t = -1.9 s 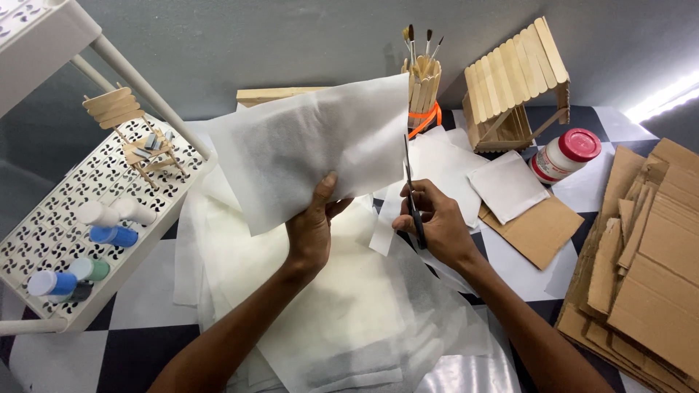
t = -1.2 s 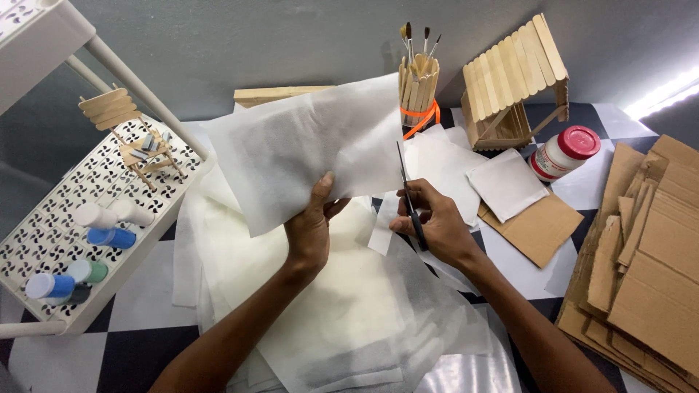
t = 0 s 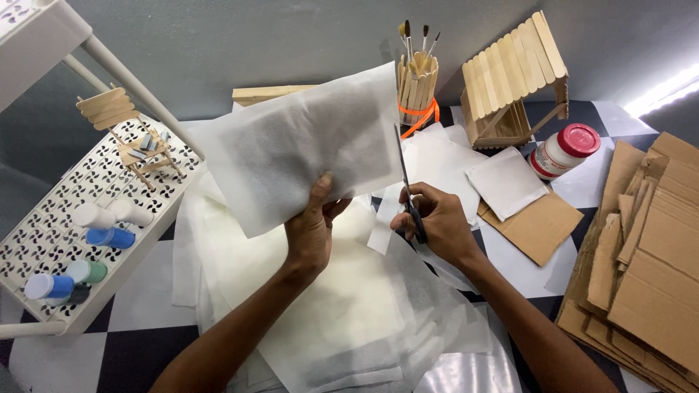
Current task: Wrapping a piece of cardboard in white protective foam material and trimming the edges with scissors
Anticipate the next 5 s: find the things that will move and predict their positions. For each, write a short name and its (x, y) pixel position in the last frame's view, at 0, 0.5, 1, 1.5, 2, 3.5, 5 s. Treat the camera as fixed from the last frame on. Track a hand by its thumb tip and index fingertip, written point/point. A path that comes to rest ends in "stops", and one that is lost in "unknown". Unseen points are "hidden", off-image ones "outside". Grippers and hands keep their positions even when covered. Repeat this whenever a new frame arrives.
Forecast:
cardboard wrapped in white foam sheet: (300, 146) (308, 152) (314, 155) (312, 154) (320, 156) (337, 165) (323, 159)
black-handled scissors: (407, 190) (411, 189) (414, 186) (415, 184) (419, 183) (429, 181) (441, 173)
left hand: (328, 171)/(327, 165) (333, 176)/(335, 169) (337, 179)/(339, 172) (338, 178)/(341, 172) (342, 180)/(346, 175) (352, 187)/(354, 181) (343, 182)/(340, 171)
right hand: (388, 222)/(398, 205) (390, 219)/(399, 196) (393, 216)/(399, 194) (393, 218)/(402, 198) (397, 215)/(403, 188) (405, 209)/(412, 182) (412, 198)/(428, 180)

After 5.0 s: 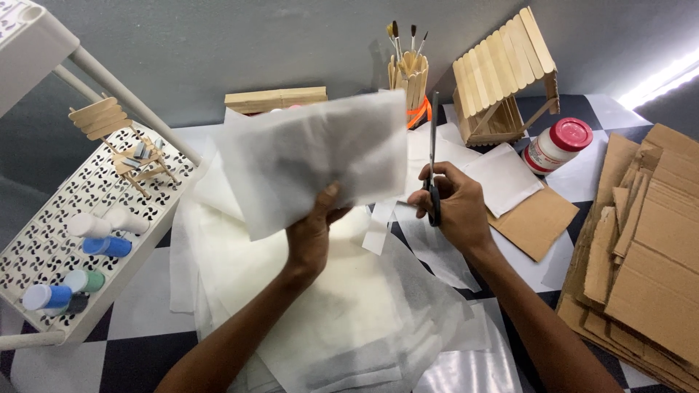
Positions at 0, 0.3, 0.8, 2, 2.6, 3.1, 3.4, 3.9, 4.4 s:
cardboard wrapped in white foam sheet: (315, 160) (281, 143) (339, 155) (389, 174) (380, 182) (378, 184) (381, 182) (383, 182) (366, 187)
black-handled scissors: (433, 170) (417, 185) (415, 217) hidden hidden hidden hidden hidden hidden
left hand: (335, 183)/(332, 172) (310, 171)/(302, 155) (344, 196)/(341, 180) (349, 183)/(353, 170) (344, 181)/(349, 168) (344, 189)/(346, 173) (347, 191)/(347, 170) (344, 201)/(346, 183) (321, 189)/(323, 169)
right hand: (404, 196)/(420, 178) (411, 211)/(425, 177) (414, 217)/(425, 204) (426, 179)/(427, 178) (418, 186)/(420, 182) (422, 190)/(420, 184) (421, 190)/(421, 183) (421, 190)/(421, 180) (425, 202)/(414, 181)

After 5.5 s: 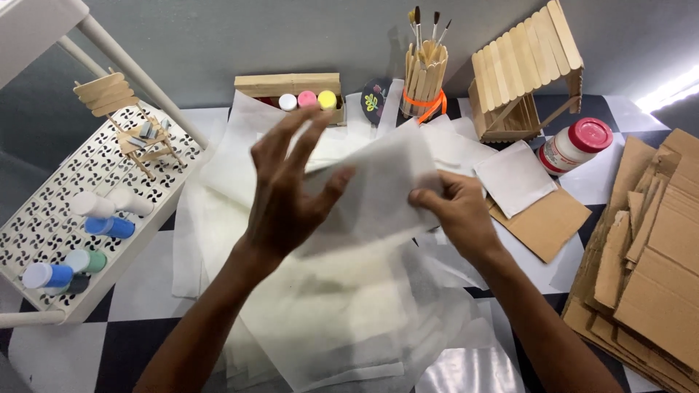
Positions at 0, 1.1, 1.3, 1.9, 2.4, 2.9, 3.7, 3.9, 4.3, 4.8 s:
cardboard wrapped in white foam sheet: (366, 191) (391, 169) (391, 167) (391, 165) (391, 165) (392, 166) (395, 161) (410, 148) (400, 149) (395, 153)
left hand: (352, 167)/(332, 112) (338, 160)/(337, 156) (335, 158)/(336, 159) (336, 147)/(339, 157) (327, 153)/(335, 162) (320, 158)/(330, 169) (305, 133)/(301, 123) (299, 161)/(297, 157) (408, 209)/(409, 218) (378, 199)/(374, 182)
right hand: (406, 198)/(408, 196) (446, 171)/(447, 160) (443, 173)/(446, 157) (436, 174)/(444, 154) (437, 173)/(446, 153) (437, 173)/(445, 158) (442, 174)/(445, 157) (455, 166)/(458, 153) (446, 172)/(449, 155) (439, 175)/(444, 156)

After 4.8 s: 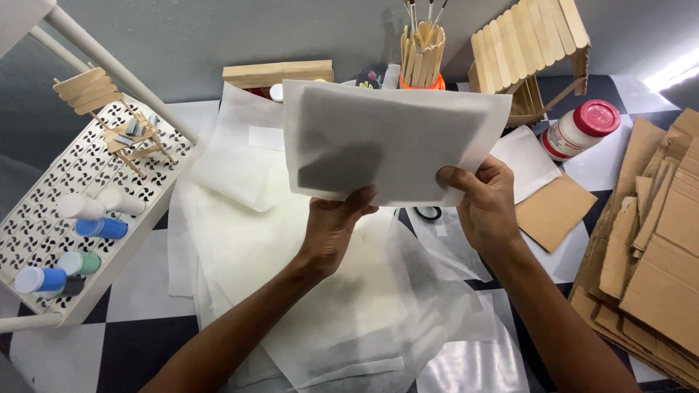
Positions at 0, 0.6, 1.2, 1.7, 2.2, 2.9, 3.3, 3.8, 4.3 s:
cardboard wrapped in white foam sheet: (391, 144) (392, 147) (394, 144) (395, 144) (394, 144) (390, 148) (388, 147) (388, 148) (328, 110)
black-handled scissors: (427, 212) (427, 212) (427, 212) (427, 212) (427, 212) (427, 212) (427, 212) (427, 212) (416, 185)
left hand: (375, 192)/(370, 175) (378, 193)/(368, 167) (364, 183)/(361, 160) (363, 182)/(364, 167) (364, 182)/(365, 168) (367, 190)/(366, 169) (364, 187)/(367, 178) (364, 180)/(366, 175) (320, 150)/(316, 138)
right hand: (438, 166)/(443, 145) (440, 165)/(448, 139) (443, 167)/(449, 140) (444, 166)/(449, 140) (444, 166)/(449, 140) (441, 166)/(446, 146) (438, 168)/(443, 150) (435, 168)/(439, 148) (415, 192)/(419, 180)

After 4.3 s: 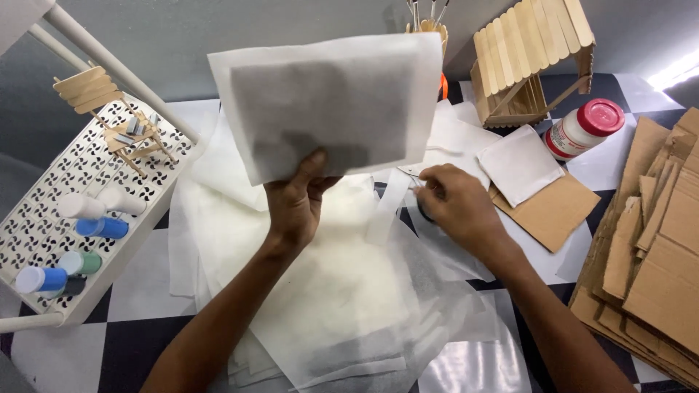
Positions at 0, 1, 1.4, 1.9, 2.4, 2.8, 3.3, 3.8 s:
cardboard wrapped in white foam sheet: (330, 107) (300, 90) (280, 81) (299, 85) (305, 88) (305, 88) (306, 88) (314, 92)
black-handled scissors: (418, 183) (431, 184) (430, 157) (410, 184) (411, 178) (411, 176) stops
left hand: (322, 147)/(318, 135) (297, 134)/(285, 128) (283, 127)/(269, 122) (296, 135)/(282, 128) (304, 138)/(291, 129) (304, 139)/(292, 128) (304, 140)/(291, 127) (310, 143)/(296, 128)
right hand: (417, 190)/(421, 178) (433, 213)/(435, 187) (409, 199)/(413, 159) (385, 214)/(396, 182) (388, 207)/(398, 182) stops

